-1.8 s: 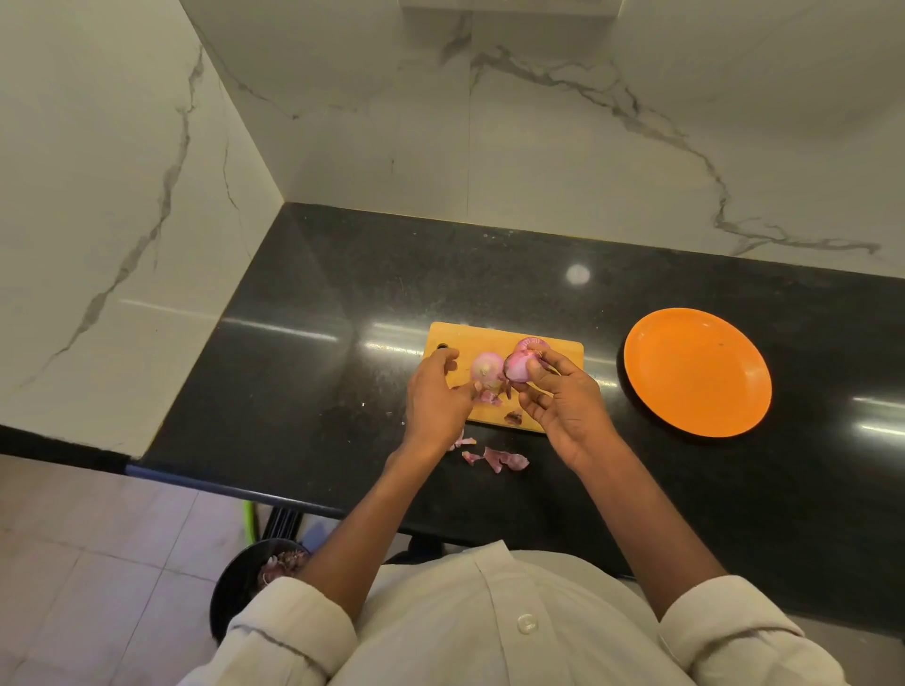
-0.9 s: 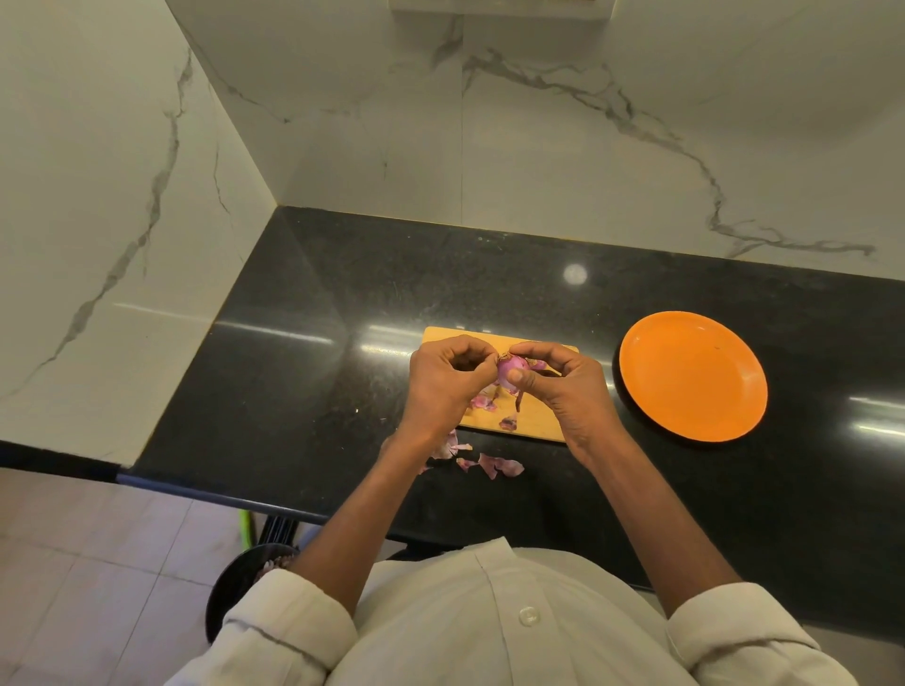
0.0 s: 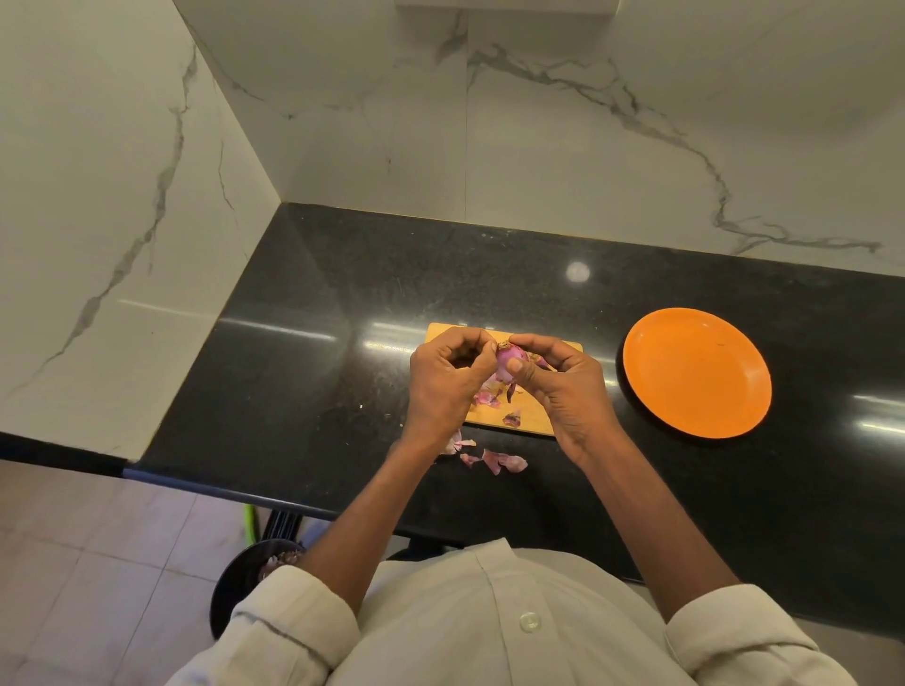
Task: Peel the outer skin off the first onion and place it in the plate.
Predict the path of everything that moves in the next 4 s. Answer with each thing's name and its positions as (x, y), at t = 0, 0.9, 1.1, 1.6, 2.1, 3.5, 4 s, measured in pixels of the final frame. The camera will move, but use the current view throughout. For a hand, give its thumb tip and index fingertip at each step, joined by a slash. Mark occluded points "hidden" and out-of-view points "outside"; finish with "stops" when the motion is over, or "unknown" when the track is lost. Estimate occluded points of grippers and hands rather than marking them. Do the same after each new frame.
small red onion: (511, 361) (510, 359) (514, 359) (516, 360) (519, 356) (511, 351) (514, 342)
right hand: (510, 368)/(512, 341) (508, 365)/(512, 332) (513, 362)/(517, 334) (508, 372)/(514, 343) (514, 368)/(515, 339) (510, 355)/(510, 331) (507, 353)/(514, 318)

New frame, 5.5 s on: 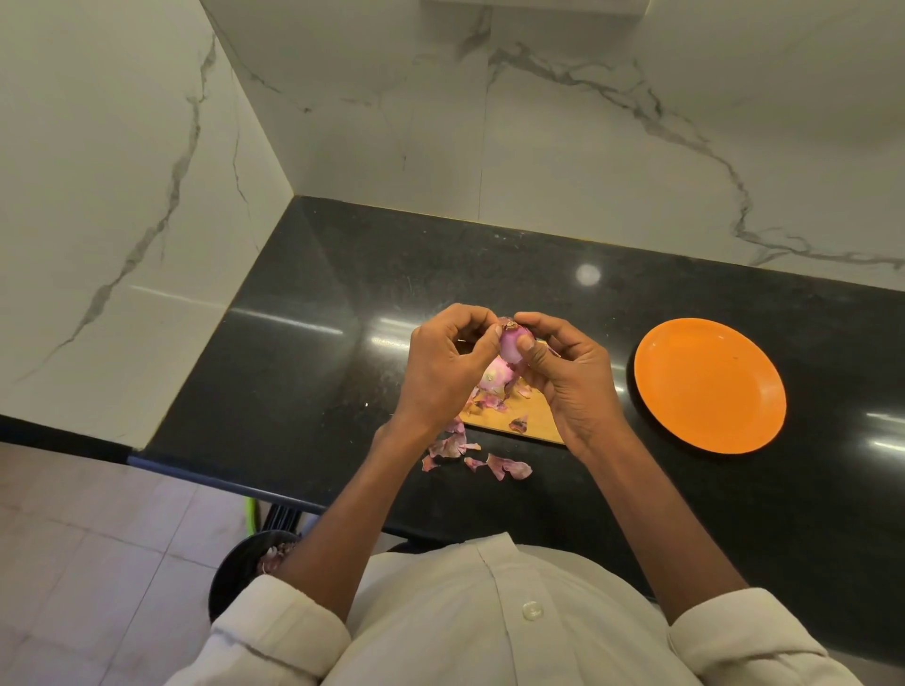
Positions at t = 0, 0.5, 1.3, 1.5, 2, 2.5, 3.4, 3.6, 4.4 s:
small red onion: (515, 341) (506, 345) (516, 334) (517, 340) (525, 367) (511, 380) (516, 364) (514, 368) (517, 384)
left hand: (495, 329)/(496, 326) (483, 328)/(490, 330) (485, 328)/(480, 334) (477, 334)/(473, 342) (458, 377)/(453, 380) (494, 368)/(490, 358) (494, 357)/(492, 354) (492, 364)/(490, 363) (477, 398)/(475, 388)
right hand: (520, 342)/(517, 322) (495, 360)/(501, 324) (517, 348)/(522, 315) (527, 346)/(518, 326) (526, 371)/(522, 357) (512, 385)/(514, 358) (512, 377)/(517, 344) (502, 386)/(514, 348) (513, 392)/(516, 374)

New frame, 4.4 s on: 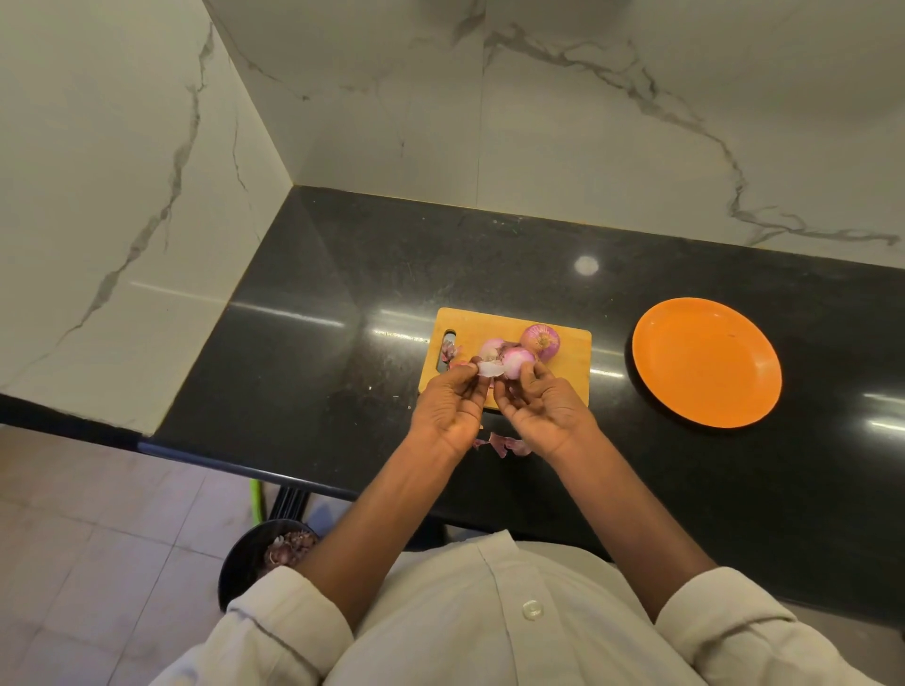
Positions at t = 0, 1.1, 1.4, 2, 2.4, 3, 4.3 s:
small red onion: (518, 362) (521, 349) (521, 343) (521, 343) (514, 335) (526, 345) (506, 352)
left hand: (479, 377)/(476, 366) (502, 340)/(505, 339) (509, 339)/(502, 341) (504, 332)/(504, 330) (483, 334)/(483, 337) (481, 353)/(481, 346) (492, 340)/(493, 342)
right hand: (514, 369)/(516, 353) (524, 360)/(523, 328) (522, 357)/(518, 324) (519, 354)/(520, 320) (517, 354)/(518, 323) (528, 351)/(526, 336) (513, 347)/(511, 330)

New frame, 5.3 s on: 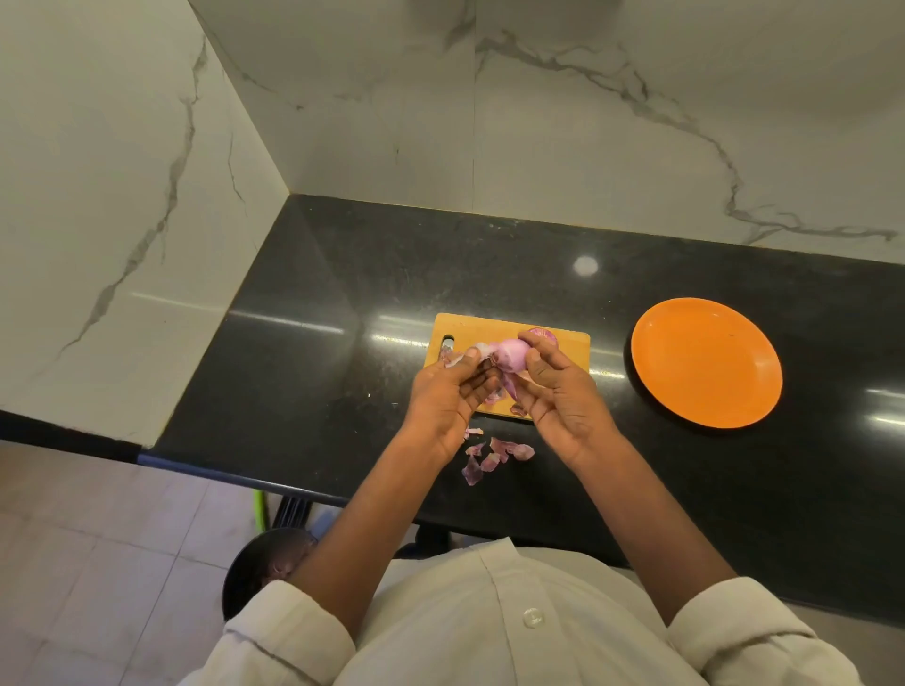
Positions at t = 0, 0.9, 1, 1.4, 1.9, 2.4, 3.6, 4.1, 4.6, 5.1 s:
small red onion: (513, 355) (515, 369) (513, 369) (516, 363) (519, 363) (506, 362) (502, 378) (519, 386) (513, 386) (507, 377)
left hand: (477, 356)/(485, 355) (514, 376)/(512, 360) (513, 371)/(510, 360) (487, 359)/(492, 359) (488, 369)/(489, 366) (498, 378)/(496, 360) (474, 373)/(481, 372) (492, 403)/(482, 383) (479, 382)/(485, 383) (486, 374)/(488, 368)
right hand: (525, 359)/(517, 340) (517, 358)/(521, 351) (515, 356)/(521, 351) (526, 356)/(526, 342) (533, 360)/(524, 348) (524, 362)/(522, 346) (513, 375)/(503, 359) (522, 391)/(521, 367) (520, 391)/(514, 369) (509, 393)/(504, 353)

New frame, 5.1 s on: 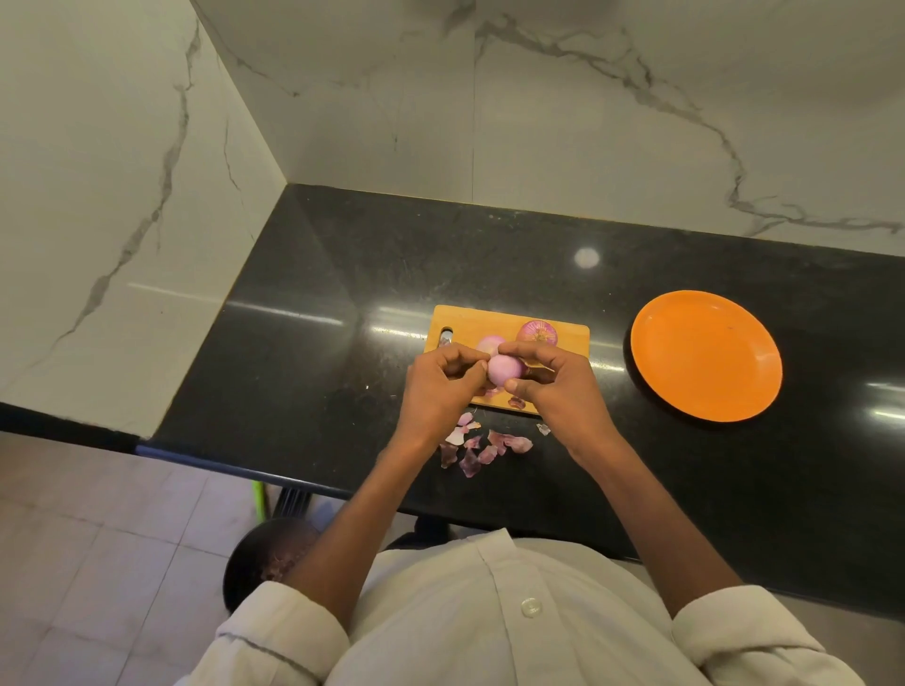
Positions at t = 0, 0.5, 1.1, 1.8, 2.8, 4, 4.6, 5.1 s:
small red onion: (505, 371) (511, 362) (515, 349) (508, 351) (508, 351) (520, 334) (498, 350) (491, 353)
left hand: (484, 367)/(486, 361) (502, 367)/(493, 359) (490, 356)/(489, 344) (494, 359)/(486, 370) (495, 362)/(491, 362) (488, 347)/(493, 342) (471, 343)/(480, 353) (468, 356)/(473, 361)
right hand: (507, 387)/(502, 346) (514, 385)/(505, 342) (517, 368)/(507, 327) (515, 365)/(504, 329) (514, 370)/(502, 332) (521, 347)/(524, 314) (501, 349)/(500, 346) (504, 344)/(485, 338)

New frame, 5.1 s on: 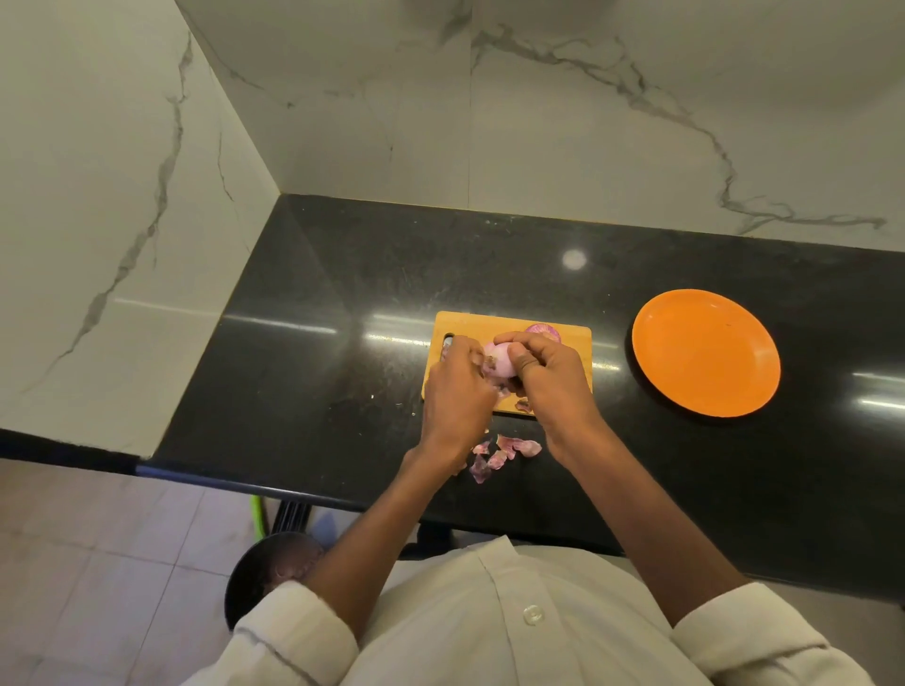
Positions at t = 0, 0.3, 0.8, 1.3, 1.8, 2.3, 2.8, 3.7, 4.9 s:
small red onion: (501, 359) (525, 352) (520, 359) (522, 348) (521, 345) (525, 337) (514, 343) (510, 348) (506, 346)
left hand: (477, 362)/(482, 367) (478, 356)/(491, 371) (498, 363)/(501, 362) (498, 348)/(501, 350) (510, 350)/(505, 351) (499, 343)/(502, 343) (493, 350)/(486, 358) (488, 349)/(493, 344) (479, 349)/(482, 348)
right hand: (513, 350)/(493, 344) (538, 337)/(514, 345) (519, 348)/(517, 339) (527, 328)/(515, 336) (524, 331)/(518, 325) (532, 312)/(515, 333) (522, 304)/(511, 359) (518, 340)/(504, 333) (506, 350)/(501, 325)

